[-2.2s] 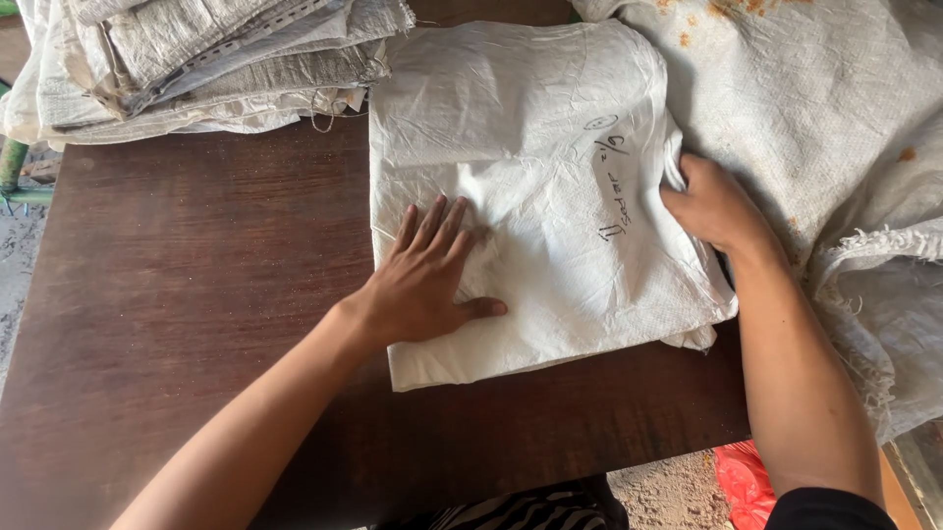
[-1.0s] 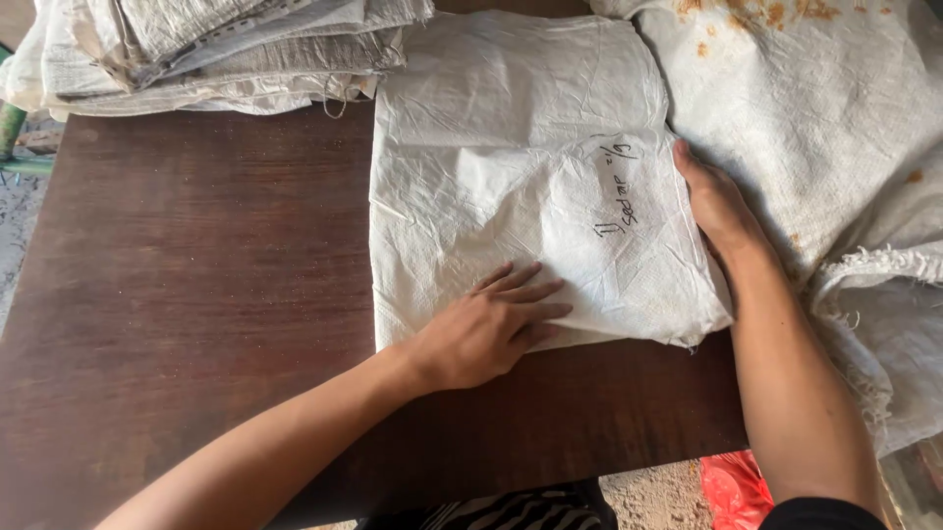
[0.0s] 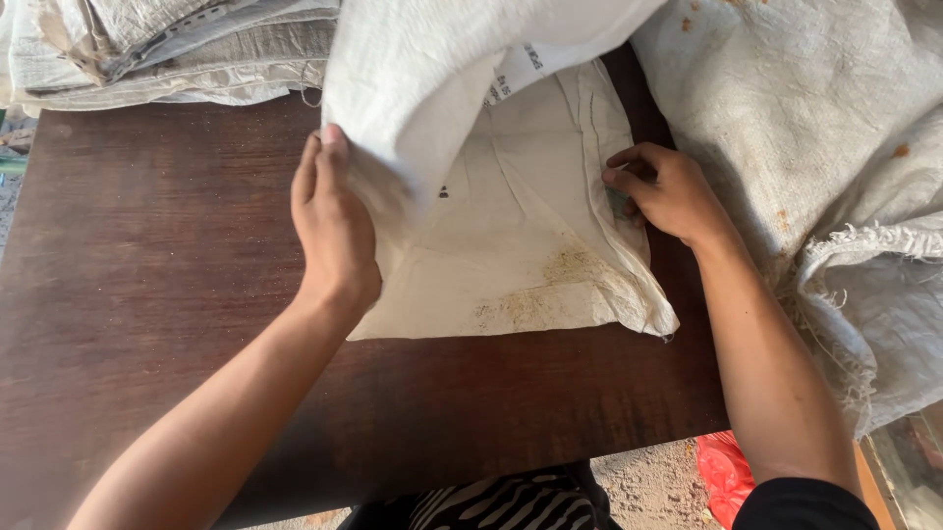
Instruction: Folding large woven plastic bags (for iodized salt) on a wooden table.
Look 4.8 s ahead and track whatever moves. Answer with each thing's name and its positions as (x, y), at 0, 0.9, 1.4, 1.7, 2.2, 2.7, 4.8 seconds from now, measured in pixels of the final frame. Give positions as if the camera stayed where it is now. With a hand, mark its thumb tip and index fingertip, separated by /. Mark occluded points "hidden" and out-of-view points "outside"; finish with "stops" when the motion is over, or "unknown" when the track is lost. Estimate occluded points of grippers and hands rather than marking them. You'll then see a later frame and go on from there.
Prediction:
white woven salt bag with black gear logo: (479, 162) (326, 156) (316, 169) (319, 176) (336, 214) (324, 214) (331, 192)
left hand: (334, 137)/(324, 135) (27, 235)/(57, 230) (78, 220)/(34, 173) (380, 265)/(355, 195) (414, 293)/(379, 247) (422, 306)/(393, 243) (431, 347)/(403, 231)
right hand: (609, 176)/(612, 169) (599, 183)/(610, 171) (577, 187)/(591, 158) (555, 256)/(552, 189) (524, 187)/(537, 150) (368, 99)/(403, 33) unknown

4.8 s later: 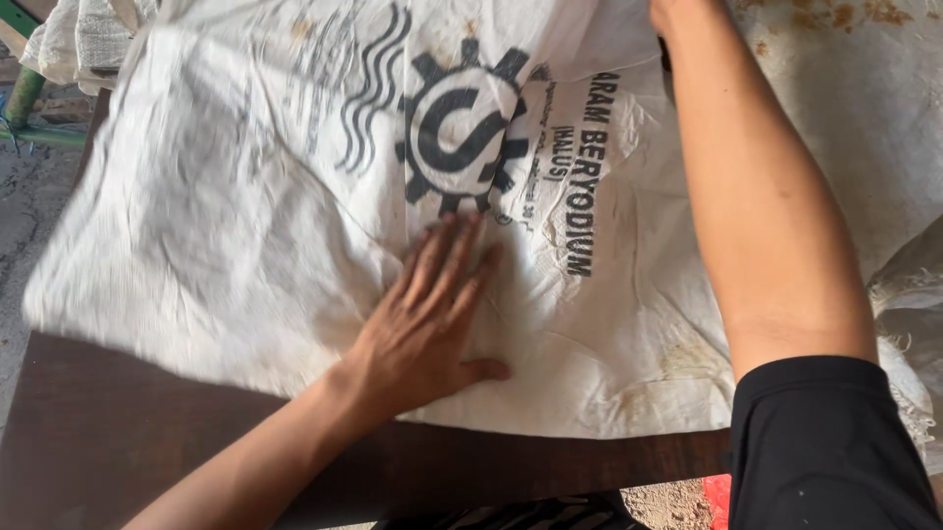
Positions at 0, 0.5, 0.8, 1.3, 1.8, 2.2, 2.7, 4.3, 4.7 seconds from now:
white woven salt bag with black gear logo: (420, 199) (457, 154) (492, 133) (505, 146) (466, 196) (484, 199) (523, 215) (777, 272) (754, 300)
left hand: (515, 372)/(494, 246) (452, 310)/(381, 168) (381, 233)/(357, 201) (271, 154)/(271, 138) (218, 148)/(206, 131) (233, 132)/(228, 121) (399, 94)/(394, 72) (544, 425)/(591, 401) (632, 487)/(657, 423)

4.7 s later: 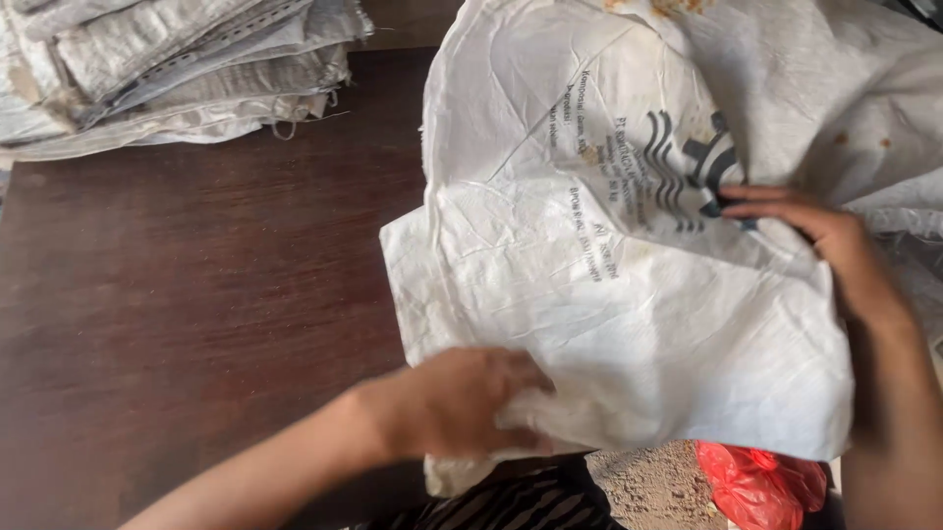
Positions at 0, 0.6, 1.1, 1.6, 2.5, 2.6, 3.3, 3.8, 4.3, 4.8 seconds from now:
white woven salt bag with black gear logo: (626, 250) (397, 277) (297, 291) (292, 282) (326, 264) (324, 262) (313, 271) (319, 263) (317, 270) (325, 271)
left hand: (543, 433)/(564, 375) (348, 208)/(331, 199) (259, 249)/(228, 177) (243, 219)/(212, 168) (249, 218)/(219, 170) (248, 217)/(219, 170) (229, 209)/(212, 170) (231, 207)/(216, 169) (259, 222)/(248, 185) (263, 225)/(252, 187)
right hand: (765, 228)/(738, 205) (531, 374)/(494, 348) (521, 285)/(536, 207) (595, 310)/(568, 287) (523, 174)/(503, 173) (522, 171)/(504, 166) (511, 145)/(499, 136) (529, 143)/(532, 115) (516, 118)/(518, 119) (501, 71)/(494, 71)

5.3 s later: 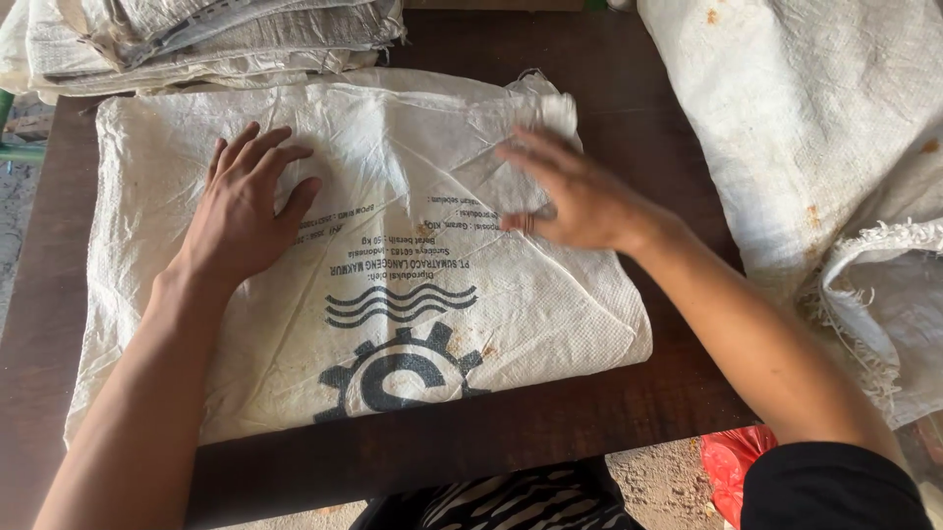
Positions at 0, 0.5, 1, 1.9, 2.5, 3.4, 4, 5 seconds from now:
white woven salt bag with black gear logo: (361, 253) (423, 241) (469, 214) (493, 238) (537, 219) (541, 224) (515, 180) (487, 180)
left hand: (313, 185)/(301, 147) (253, 195)/(217, 151) (276, 188)/(218, 140) (445, 56)/(447, 40) (572, 103)/(561, 74) (441, 124)/(411, 51) (401, 178)/(319, 128) (348, 224)/(331, 153)
right hand: (511, 204)/(510, 128) (561, 201)/(548, 140) (538, 212)/(530, 178) (518, 260)/(491, 221) (651, 214)/(664, 176) (650, 266)/(679, 179) (560, 267)/(566, 192) (563, 216)/(575, 153)

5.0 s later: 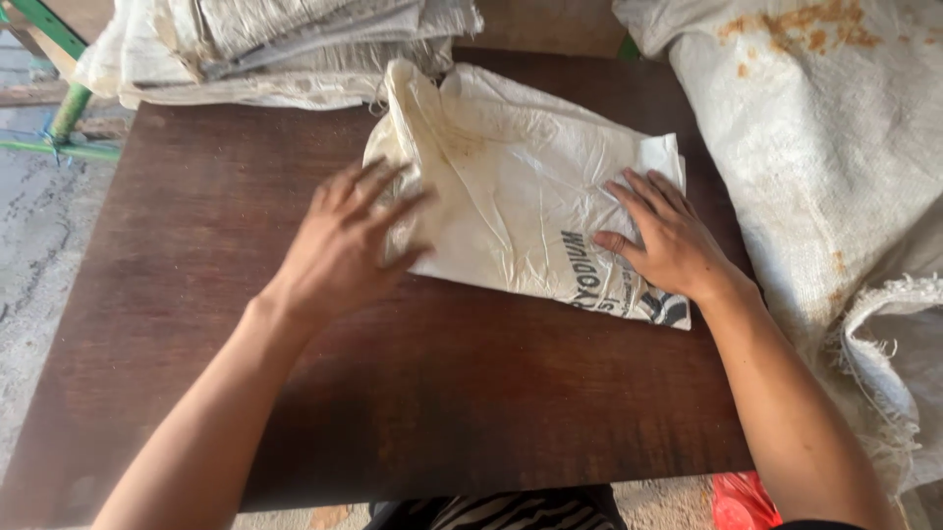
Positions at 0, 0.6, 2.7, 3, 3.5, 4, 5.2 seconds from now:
left hand: (402, 227)/(396, 162) (419, 220)/(350, 141) outside (461, 209)/(483, 154) (327, 259)/(353, 191) (575, 327)/(608, 280) (593, 140)/(615, 134)
right hand: (597, 240)/(612, 182) (611, 234)/(668, 163) (649, 229)/(661, 190) (630, 242)/(644, 196) (646, 279)/(647, 221) (712, 313)/(712, 244) outside

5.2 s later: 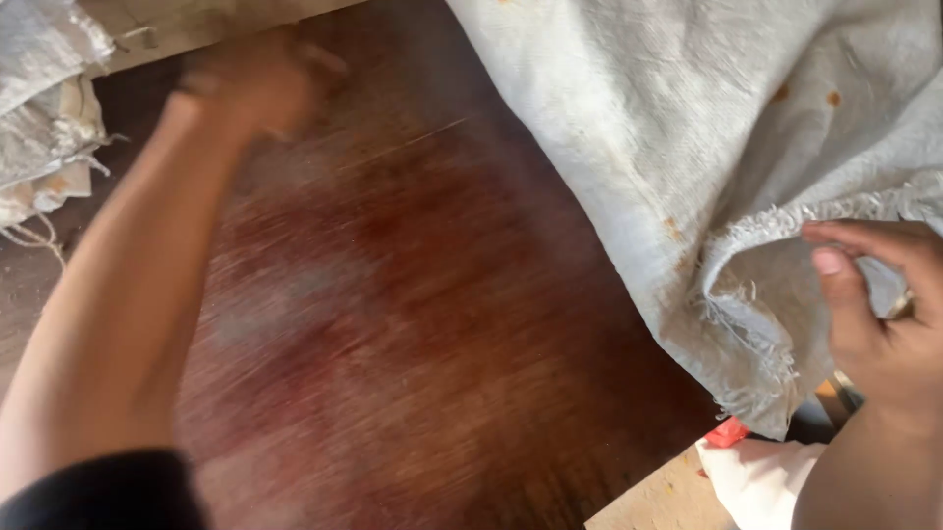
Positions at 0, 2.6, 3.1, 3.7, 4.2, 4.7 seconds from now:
left hand: (328, 148)/(357, 123) outside outside (367, 229)/(344, 160) (385, 217)/(381, 195) (376, 211)/(376, 192)

